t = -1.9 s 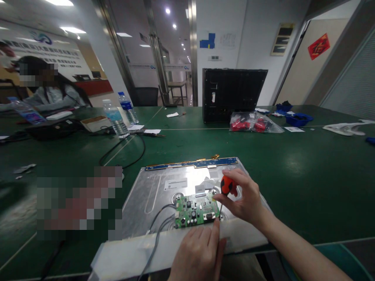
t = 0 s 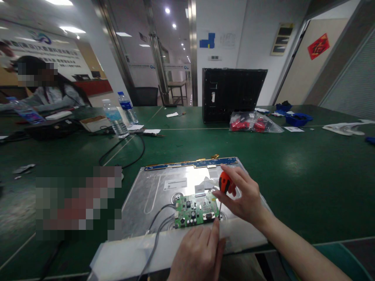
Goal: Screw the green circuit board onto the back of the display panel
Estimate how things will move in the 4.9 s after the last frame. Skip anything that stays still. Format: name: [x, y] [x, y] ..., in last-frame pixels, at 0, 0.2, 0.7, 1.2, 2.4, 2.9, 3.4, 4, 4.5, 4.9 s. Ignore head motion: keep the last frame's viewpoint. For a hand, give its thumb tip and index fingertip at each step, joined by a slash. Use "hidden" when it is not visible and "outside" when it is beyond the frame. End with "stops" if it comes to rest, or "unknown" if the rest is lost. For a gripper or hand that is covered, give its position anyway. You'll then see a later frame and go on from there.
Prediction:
orange and black screwdriver: [223, 189] [227, 188] [223, 187] [222, 188] [224, 188] [223, 189] [225, 191] [227, 191] [228, 191] [230, 192]
right hand: [216, 191]/[219, 167] [223, 189]/[228, 164] [219, 189]/[221, 164] [217, 191]/[219, 167] [218, 190]/[220, 168] [216, 192]/[219, 169] [216, 195]/[222, 172] [224, 194]/[228, 175] [220, 192]/[226, 175] [226, 194]/[229, 176]

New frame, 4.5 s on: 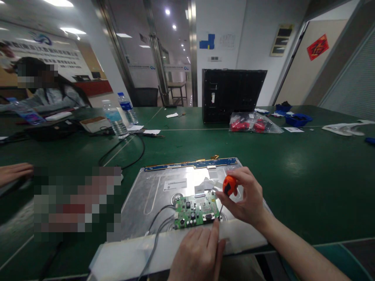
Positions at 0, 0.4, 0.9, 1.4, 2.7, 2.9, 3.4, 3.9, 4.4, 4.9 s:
right hand: [219, 192]/[226, 176] [226, 195]/[229, 176] [229, 195]/[229, 173] [223, 189]/[221, 169] [218, 191]/[223, 168] [223, 192]/[226, 171] [229, 190]/[227, 168] [225, 190]/[224, 172] [221, 188]/[221, 169] [217, 191]/[227, 172]

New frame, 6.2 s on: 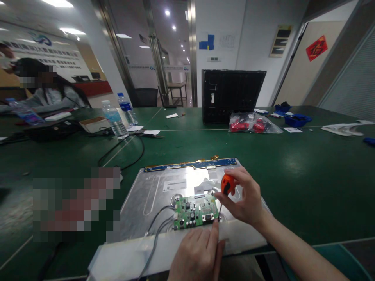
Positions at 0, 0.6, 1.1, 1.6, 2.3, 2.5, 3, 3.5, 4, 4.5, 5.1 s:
left hand: [221, 242]/[221, 225] [221, 243]/[221, 226] [222, 242]/[221, 224] [221, 242]/[221, 225] [212, 219]/[218, 216] [213, 218]/[220, 216] stops
right hand: [218, 192]/[224, 173] [217, 195]/[225, 174] [225, 194]/[222, 170] [222, 191]/[227, 163] [227, 194]/[225, 167] [222, 198]/[224, 172] [226, 194]/[224, 167] [225, 194]/[222, 170] [226, 194]/[227, 172] [227, 195]/[228, 174] [225, 195]/[226, 175]

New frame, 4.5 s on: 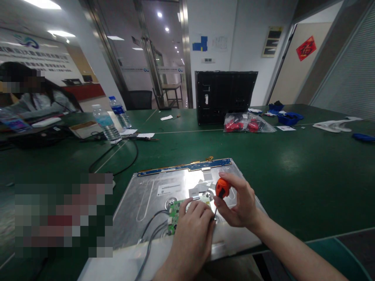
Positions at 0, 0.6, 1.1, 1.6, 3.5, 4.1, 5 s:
orange and black screwdriver: [220, 194] [219, 194] [221, 195] [219, 194] [255, 198] [268, 183] [299, 179]
display panel with green circuit board: [181, 214] [181, 214] [181, 214] [181, 214] [205, 205] [245, 192] [265, 180]
left hand: [209, 219]/[216, 220] [210, 220]/[215, 221] [208, 218]/[216, 219] [208, 220]/[216, 219] [143, 247]/[147, 220] [212, 238]/[199, 202] [242, 219]/[222, 187]
right hand: [219, 197]/[219, 177] [218, 197]/[217, 178] [214, 198]/[218, 178] [216, 198]/[214, 175] [250, 197]/[251, 202] [263, 180]/[260, 182] [286, 177]/[286, 181]

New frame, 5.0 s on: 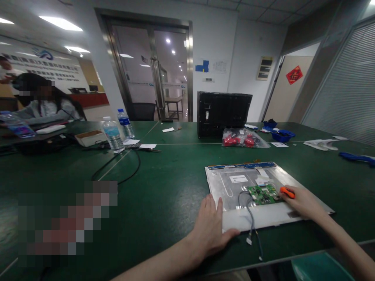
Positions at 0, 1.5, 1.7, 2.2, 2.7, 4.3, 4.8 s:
orange and black screwdriver: [291, 194] [275, 182] [274, 180] [294, 191] [299, 191] hidden [266, 198]
display panel with green circuit board: [260, 194] [279, 190] [280, 189] [284, 185] [286, 185] hidden [302, 189]
left hand: [239, 232]/[220, 200] [264, 232]/[245, 196] [265, 233]/[246, 196] [273, 225]/[252, 193] [273, 226]/[253, 192] [258, 223]/[251, 213] [247, 204]/[246, 201]
right hand: [279, 192]/[280, 195] [267, 182]/[268, 183] [268, 180]/[267, 181] [282, 192]/[283, 190] [283, 189]/[287, 192] unknown

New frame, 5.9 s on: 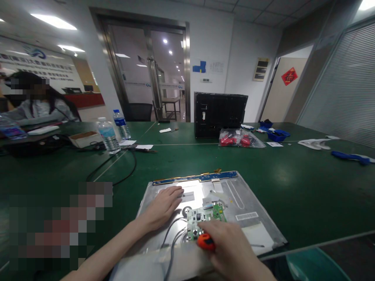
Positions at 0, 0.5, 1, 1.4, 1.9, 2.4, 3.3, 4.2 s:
orange and black screwdriver: [211, 243] [225, 222] [210, 218] [220, 172] [218, 183] [220, 185] [217, 184] [216, 185]
display panel with green circuit board: [202, 221] [180, 226] [178, 229] [186, 223] [189, 221] stops
left hand: [180, 200]/[185, 194] [159, 209]/[166, 198] [157, 210]/[164, 198] [164, 201]/[170, 195] [167, 200]/[173, 194] [168, 199]/[174, 193] [174, 189]/[173, 192] [175, 195]/[178, 199]
right hand: [209, 251]/[197, 235] [221, 227]/[220, 230] [212, 223]/[207, 218] [208, 167]/[206, 171] [215, 166]/[202, 182] [216, 167]/[208, 186] [215, 167]/[203, 184] [214, 167]/[206, 186]

